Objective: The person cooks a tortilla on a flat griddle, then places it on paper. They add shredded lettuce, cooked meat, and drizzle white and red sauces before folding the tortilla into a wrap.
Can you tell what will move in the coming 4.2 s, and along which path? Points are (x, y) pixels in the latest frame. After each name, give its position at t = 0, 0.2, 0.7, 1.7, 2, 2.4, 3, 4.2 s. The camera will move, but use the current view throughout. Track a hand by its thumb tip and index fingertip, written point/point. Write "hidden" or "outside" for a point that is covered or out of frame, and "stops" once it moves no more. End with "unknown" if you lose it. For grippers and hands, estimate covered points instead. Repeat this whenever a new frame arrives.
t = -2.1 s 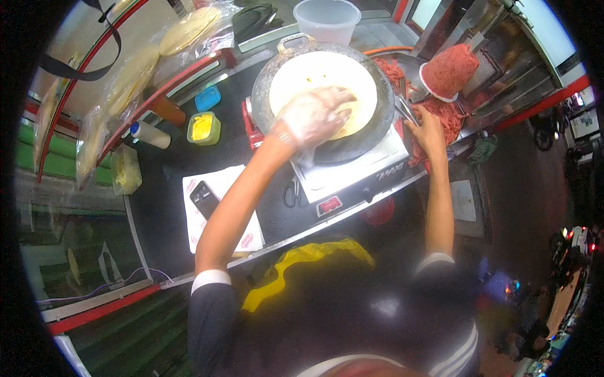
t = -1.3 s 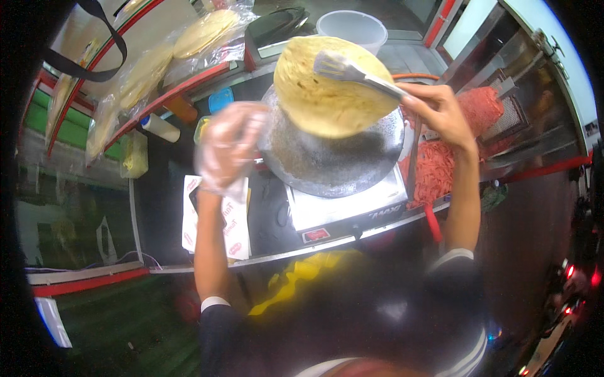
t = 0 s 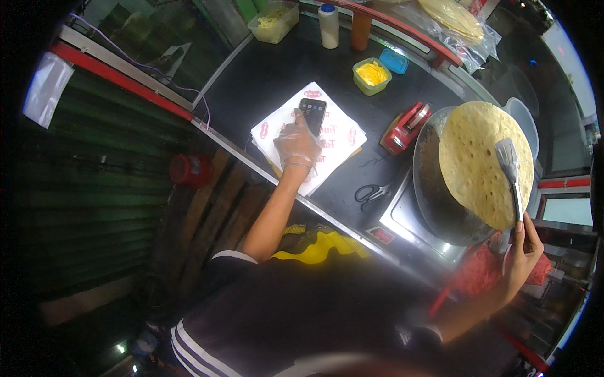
toasted tortilla with brown spots: (485, 164) (479, 160) (353, 88) (315, 128) stops
metal tongs: (512, 177) (508, 178) (398, 96) (357, 126) (352, 138) (489, 261) hidden hidden
black smartphone: (311, 119) (307, 118) (281, 104) (255, 90) stops
left hand: (319, 140)/(293, 110) (308, 137)/(288, 111) (280, 117)/(267, 109) (279, 121)/(270, 118) (281, 125)/(266, 117) (287, 143)/(279, 145) (256, 107)/(233, 89) outside
right hand: (520, 222)/(523, 209) (514, 228)/(519, 212) (422, 127)/(425, 115) (354, 149)/(363, 144) (357, 173)/(366, 160) (479, 271)/(487, 274) (316, 111)/(323, 106) (313, 135)/(315, 122)

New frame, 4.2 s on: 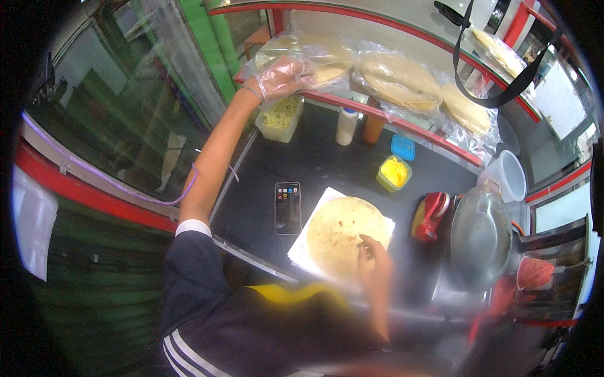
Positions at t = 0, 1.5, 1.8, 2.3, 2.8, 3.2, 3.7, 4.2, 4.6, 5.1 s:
left hand: (308, 82)/(307, 76) (298, 61)/(299, 60) (297, 51)/(295, 49) (277, 54)/(275, 55) (263, 39)/(262, 36) (256, 56)/(242, 52) (296, 79)/(289, 73) (302, 55)/(300, 58) (306, 57)/(304, 60) (302, 49)/(302, 53)
right hand: (362, 249)/(362, 237) (364, 252)/(365, 237) (366, 253)/(367, 238) (367, 251)/(367, 236) (368, 250)/(369, 235) (368, 249)/(368, 235) (371, 242)/(370, 228) (373, 244)/(374, 231) (376, 243)/(377, 229) (378, 249)/(380, 234)

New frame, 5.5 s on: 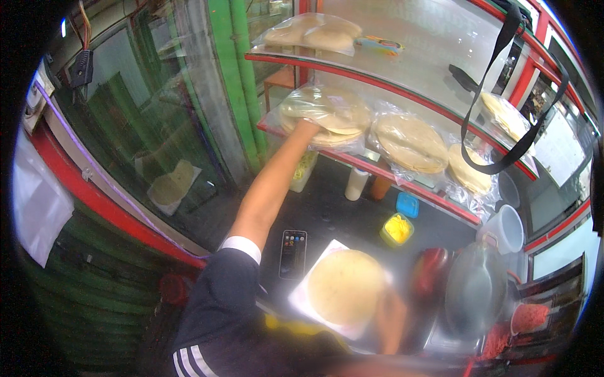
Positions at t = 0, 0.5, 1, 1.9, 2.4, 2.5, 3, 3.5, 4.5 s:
pale tortilla: hidden hidden hidden (323, 115) (323, 116) (322, 116) (314, 115) (312, 127) (286, 150)
left hand: (330, 103)/(330, 106) (353, 99)/(352, 101) (352, 99)/(350, 101) (345, 103)/(345, 105) (341, 104)/(341, 105) (341, 104)/(340, 105) (330, 112)/(329, 111) (269, 115)/(288, 108) (271, 73)/(255, 65)
right hand: (382, 297)/(385, 283) (386, 295)/(389, 281) (390, 298)/(394, 286) (387, 289)/(395, 279) (387, 288)/(393, 279) (387, 287)/(392, 279) (391, 288)/(396, 275) (390, 293)/(393, 279) (421, 330)/(430, 316)

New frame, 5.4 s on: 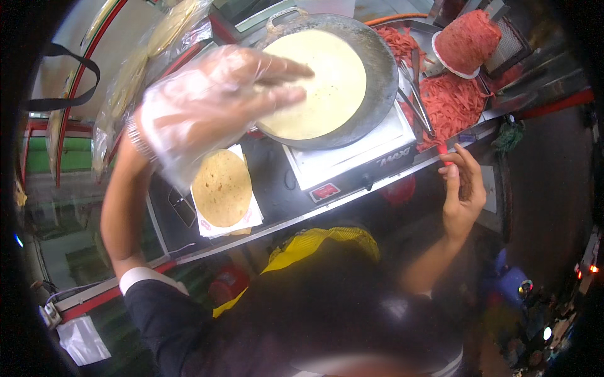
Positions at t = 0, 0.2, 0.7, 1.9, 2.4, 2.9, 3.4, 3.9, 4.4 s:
black smartphone: (182, 207) (182, 207) hidden (180, 207) (171, 223) stops
left hand: (288, 84)/(288, 70) (338, 101)/(341, 68) (349, 108)/(353, 70) (198, 268)/(205, 264) (197, 267)/(203, 263) (239, 272)/(244, 270) (257, 276)/(262, 274) stops
right hand: (450, 166)/(454, 145) (420, 171)/(417, 162) (377, 185)/(379, 175) (188, 218)/(177, 192) (180, 228)/(167, 210) (190, 232)/(174, 217) (188, 232)/(174, 220) (176, 230)/(168, 214) (187, 231)/(174, 216)

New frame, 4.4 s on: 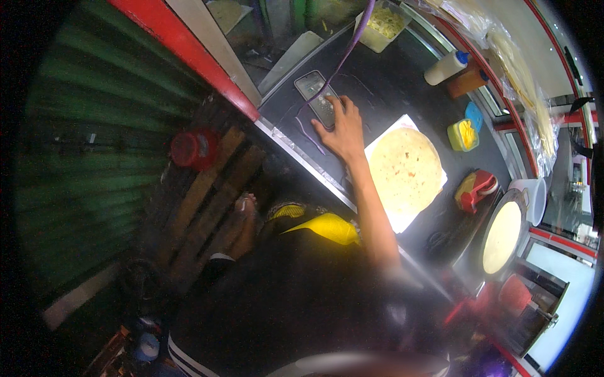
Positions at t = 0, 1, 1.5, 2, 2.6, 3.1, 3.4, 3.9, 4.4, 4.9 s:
purple charging cable: (298, 114) (298, 114) (298, 114) (309, 112) (331, 103) (374, 95) (327, 97) (382, 90) (387, 86) (377, 85)
right hand: (315, 121)/(329, 96) (307, 120)/(317, 94) (317, 118)/(331, 90) (337, 141)/(341, 141) (354, 113)/(351, 114) (354, 115)/(353, 113) (350, 117)/(352, 115) stops

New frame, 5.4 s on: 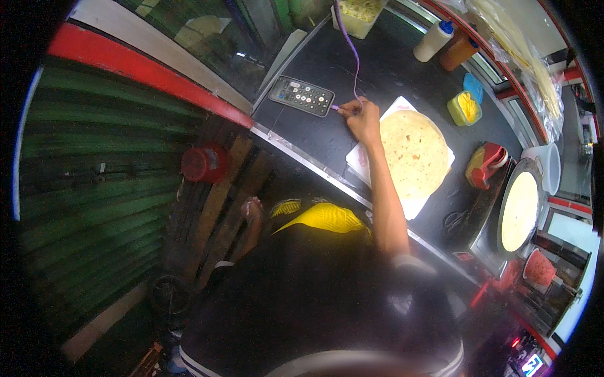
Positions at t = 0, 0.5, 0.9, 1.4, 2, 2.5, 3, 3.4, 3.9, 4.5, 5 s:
metal tongs: hidden hidden hidden hidden hidden hidden (508, 264) (508, 264) (507, 250) (515, 294) (509, 204)
black smartphone: (302, 96) (302, 96) (302, 96) (296, 99) (291, 98) (314, 91) (319, 95) stops
purple charging cable: (357, 75) (324, 83) (328, 84) (274, 125) stops
plastic tub of shredded lettuce: (359, 15) (359, 15) (359, 15) (359, 15) (359, 15) (359, 15) (359, 15) (359, 15) (359, 15) (350, 14) (367, 46)
left hand: (251, 194)/(255, 196) (252, 196)/(257, 198) (252, 192)/(259, 195) (247, 196)/(252, 196) (249, 201)/(254, 201) (242, 194)/(248, 194) (266, 167)/(260, 174) (499, 180)/(515, 178) (513, 145)/(503, 140) (353, 25)/(347, 19) (370, 42)/(365, 34)
right hand: (341, 109)/(343, 104) (340, 113)/(342, 110) (338, 112)/(343, 108) (319, 97)/(326, 74) (299, 114)/(305, 87) (310, 101)/(332, 81) (363, 163)/(364, 143) (446, 258)/(458, 244) (496, 258)/(506, 253) (498, 308)/(504, 304) (493, 239)/(499, 220)

